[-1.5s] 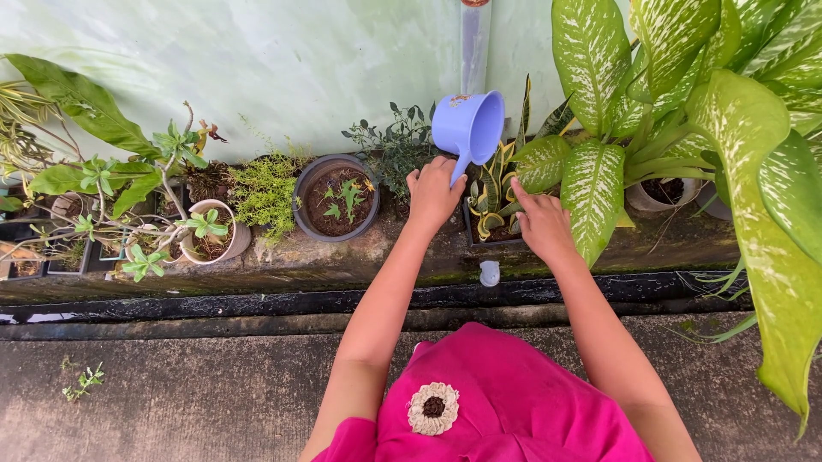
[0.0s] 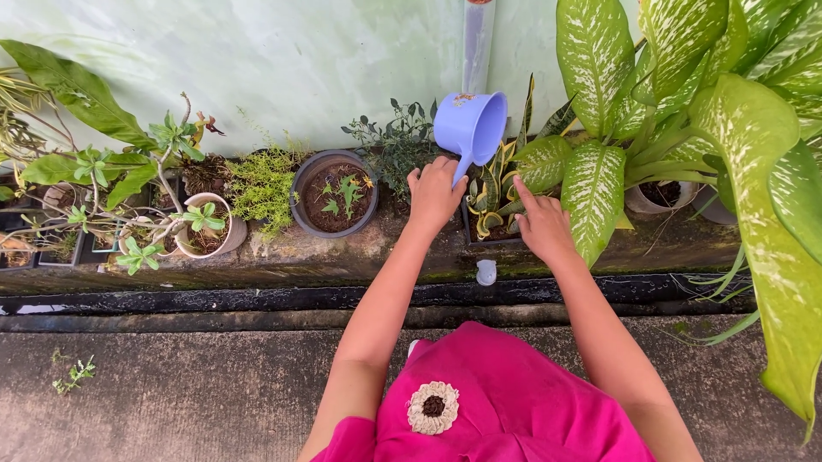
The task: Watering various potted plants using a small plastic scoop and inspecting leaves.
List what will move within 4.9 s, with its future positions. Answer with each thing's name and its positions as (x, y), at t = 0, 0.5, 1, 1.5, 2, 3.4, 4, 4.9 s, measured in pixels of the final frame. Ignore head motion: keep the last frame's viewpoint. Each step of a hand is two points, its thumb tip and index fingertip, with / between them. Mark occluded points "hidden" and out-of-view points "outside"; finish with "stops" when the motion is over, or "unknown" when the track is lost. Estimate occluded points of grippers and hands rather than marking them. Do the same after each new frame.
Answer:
lavender plastic water scoop: (470, 128) (470, 134) (471, 136) (472, 135) (475, 135) (487, 135) (508, 131) (583, 73)
left hand: (464, 178)/(457, 167) (464, 184)/(456, 174) (463, 187)/(457, 177) (464, 187)/(458, 176) (468, 190)/(462, 178) (464, 196)/(465, 181) (494, 198)/(499, 205) (460, 229)/(468, 236)
right hand: (519, 216)/(516, 180) (519, 215)/(516, 178) (518, 216)/(515, 178) (518, 215)/(515, 177) (516, 209)/(512, 174) (513, 208)/(513, 173) (501, 179)/(489, 175) (576, 134)/(585, 119)

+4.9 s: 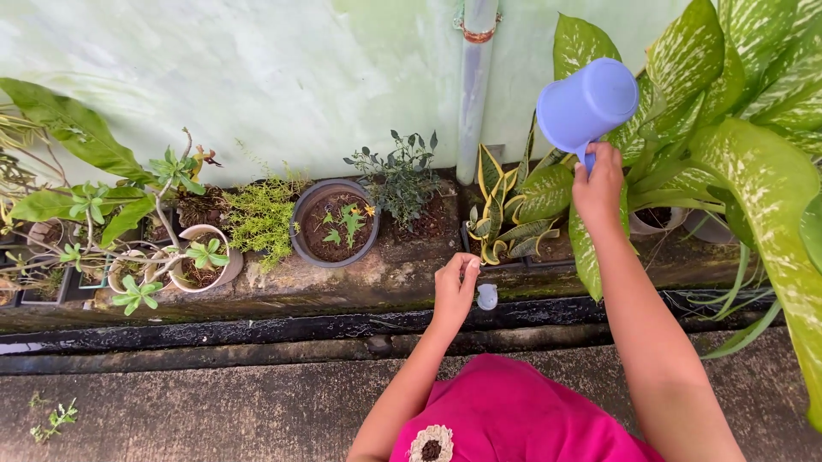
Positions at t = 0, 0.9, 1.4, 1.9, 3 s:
lavender plastic water scoop: (586, 108) (578, 91) (550, 124) (554, 134) (553, 135)
right hand: (581, 165)/(589, 150) (583, 149)/(595, 127) (568, 166)/(575, 147) (571, 174)/(586, 152) (574, 173)/(591, 142)

